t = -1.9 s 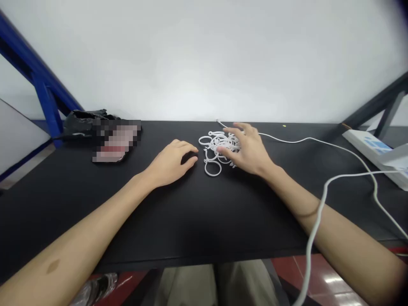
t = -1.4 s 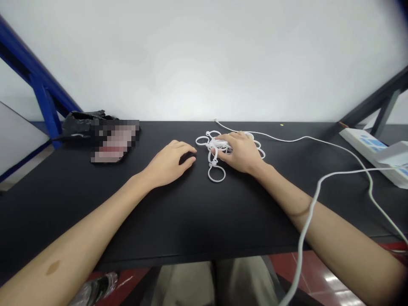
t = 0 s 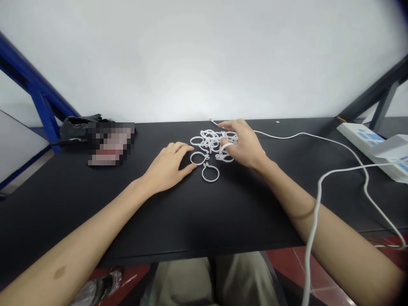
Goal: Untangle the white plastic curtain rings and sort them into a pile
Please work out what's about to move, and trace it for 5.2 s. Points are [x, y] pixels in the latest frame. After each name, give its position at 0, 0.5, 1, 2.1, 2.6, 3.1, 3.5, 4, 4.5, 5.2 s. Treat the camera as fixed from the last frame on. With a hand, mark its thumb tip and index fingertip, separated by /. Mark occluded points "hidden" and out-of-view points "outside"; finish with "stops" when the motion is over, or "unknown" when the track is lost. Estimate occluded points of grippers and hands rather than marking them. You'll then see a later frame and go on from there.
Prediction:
tangled bunch of white curtain rings: [219, 142] [221, 143] [222, 146] [219, 147] [217, 147] [226, 147] stops
white plastic curtain ring: hidden hidden hidden hidden hidden [231, 141] [223, 142] [211, 145] [211, 142] [214, 144]
left hand: [197, 164]/[194, 151] [222, 178]/[218, 143] [217, 165]/[212, 157] [195, 145]/[196, 149] [199, 151]/[198, 149] [201, 155]/[200, 149] [207, 154]/[206, 147] [206, 146]/[206, 147] [212, 156]/[206, 144] [199, 145]/[201, 144]
right hand: [223, 140]/[218, 128] [220, 147]/[219, 133] [222, 144]/[219, 136] [221, 143]/[220, 145] [225, 149]/[222, 144] [227, 138]/[224, 139] [224, 139]/[220, 139] [214, 147]/[212, 148] [211, 143]/[210, 145] [213, 143]/[212, 147]

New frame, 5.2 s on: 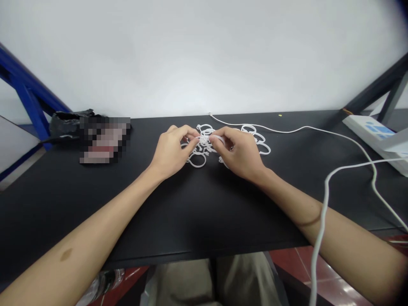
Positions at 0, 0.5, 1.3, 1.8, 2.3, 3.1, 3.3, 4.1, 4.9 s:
white plastic curtain ring: [213, 139] [210, 135] [202, 139] [198, 141] [167, 120] [159, 131] stops
white plastic curtain ring: hidden hidden hidden hidden [199, 149] [197, 157] [196, 155] [196, 146] [176, 133]
left hand: [198, 141]/[199, 139] [203, 142]/[207, 138] [203, 143]/[203, 142] [201, 141]/[201, 144] [162, 126]/[160, 126] [160, 128]/[153, 119] [193, 142]/[191, 135] [204, 153]/[202, 142] [183, 135]/[181, 126]
right hand: [212, 138]/[211, 143] [213, 135]/[213, 141] [209, 151]/[208, 141] [206, 152]/[205, 138] [205, 152]/[206, 146] [207, 153]/[208, 157] [207, 156]/[207, 157] [208, 148]/[205, 145] [205, 153]/[203, 148]

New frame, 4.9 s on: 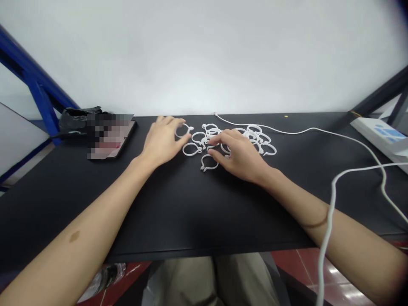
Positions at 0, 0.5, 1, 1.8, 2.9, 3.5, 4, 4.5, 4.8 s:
white plastic curtain ring: [182, 131] [161, 131] [157, 131] stops
white plastic curtain ring: [210, 162] [212, 161] [206, 146] [208, 147] [153, 134] [153, 134] hidden hidden hidden
white plastic curtain ring: [191, 149] [191, 149] hidden hidden [205, 151] [204, 149] [173, 144] [146, 140] [146, 140]
left hand: [189, 134]/[186, 125] [172, 130]/[167, 120] [215, 153]/[213, 143] [216, 160]/[212, 145] [214, 160]/[206, 147] [215, 159]/[207, 146] [174, 132]/[167, 119] [195, 144]/[194, 147] [198, 138]/[197, 142]
right hand: [211, 151]/[209, 147] [206, 167]/[200, 166] [214, 144]/[214, 143] [210, 143]/[218, 148] [207, 150]/[209, 147] [209, 146]/[213, 147] [213, 149]/[210, 147] [216, 148]/[214, 150] [215, 145]/[211, 143]

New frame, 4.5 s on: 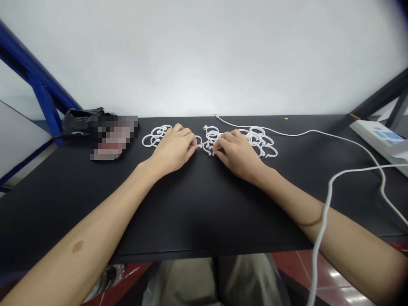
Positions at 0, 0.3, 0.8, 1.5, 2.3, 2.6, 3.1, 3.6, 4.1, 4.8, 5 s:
white plastic curtain ring: [195, 141] [199, 136] [207, 144] [208, 147] [154, 133] [154, 133] [154, 133] hidden hidden hidden hidden
white plastic curtain ring: hidden hidden hidden hidden [207, 149] [206, 148] [208, 152] [163, 124] [157, 133] stops
left hand: [196, 145]/[195, 149] [200, 140]/[199, 144] [209, 149]/[212, 140] [214, 155]/[214, 144] [204, 153]/[208, 148] [209, 155]/[215, 143] [216, 163]/[214, 148] [172, 129]/[167, 119] [204, 145]/[209, 146] [217, 157]/[211, 140] [219, 160]/[214, 149]
right hand: [217, 150]/[215, 152] [216, 146]/[212, 145] [215, 142]/[211, 142] [215, 142]/[211, 142] [215, 149]/[212, 150] [218, 145]/[212, 145] [214, 143]/[215, 149] [212, 149]/[211, 147] [214, 145]/[211, 146] [214, 141]/[213, 144] [215, 142]/[214, 148]

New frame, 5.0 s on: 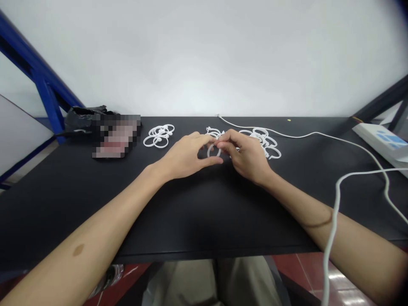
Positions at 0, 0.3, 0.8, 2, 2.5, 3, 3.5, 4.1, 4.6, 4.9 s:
white plastic curtain ring: [214, 150] [183, 130] [161, 131] hidden hidden hidden hidden hidden hidden hidden
white plastic curtain ring: hidden hidden [211, 147] [207, 144] [203, 145] [200, 150] [192, 147] [208, 140] [213, 143] [213, 150]
white plastic curtain ring: hidden hidden hidden hidden hidden [213, 148] [208, 154] [211, 157] stops
left hand: [222, 160]/[217, 149] [188, 134]/[185, 125] [210, 153]/[210, 146] [206, 150]/[205, 152] [203, 134]/[203, 139] [200, 133]/[200, 141] [201, 134]/[201, 141] [216, 137]/[215, 134] [217, 153]/[218, 138] [222, 156]/[220, 147]
right hand: [219, 142]/[217, 148] [214, 144]/[215, 131] [216, 146]/[212, 148] [216, 151]/[215, 147] [212, 153]/[213, 150] [210, 152]/[212, 147] [215, 155]/[210, 151] [216, 139]/[215, 137] [216, 138]/[220, 141] [219, 138]/[219, 144]

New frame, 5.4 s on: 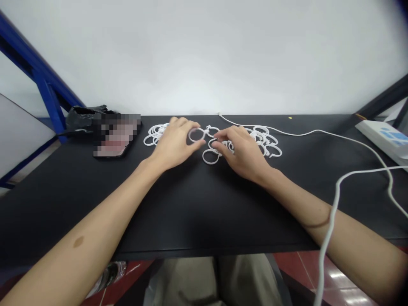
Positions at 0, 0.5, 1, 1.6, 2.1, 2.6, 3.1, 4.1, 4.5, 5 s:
white plastic curtain ring: [196, 135] [181, 134] [167, 133] [167, 133] hidden hidden hidden hidden hidden hidden
white plastic curtain ring: [211, 156] [211, 149] [209, 148] [213, 152] [180, 132] [174, 131] [168, 131] [168, 131] hidden hidden
white plastic curtain ring: hidden hidden hidden hidden [219, 143] [212, 142] [214, 141] [218, 146] [176, 128] [169, 125]
white plastic curtain ring: [214, 132] [214, 132] [214, 132] [214, 132] [214, 132] [214, 132] [214, 132] [214, 132] [214, 132] [214, 143]
left hand: [203, 140]/[201, 131] [195, 141]/[198, 127] [213, 156]/[212, 143] [222, 162]/[214, 150] [189, 135]/[182, 127] [200, 135]/[195, 133] [219, 150]/[213, 151] [221, 151]/[217, 155] [179, 131]/[179, 133] [207, 143]/[202, 151]
right hand: [213, 146]/[214, 140] [217, 154]/[213, 154] [220, 147]/[210, 149] [216, 143]/[219, 150] [218, 145]/[221, 138] [219, 145]/[216, 147] [217, 141]/[216, 134] [221, 136]/[219, 138] [213, 150]/[212, 142] [214, 149]/[214, 151]

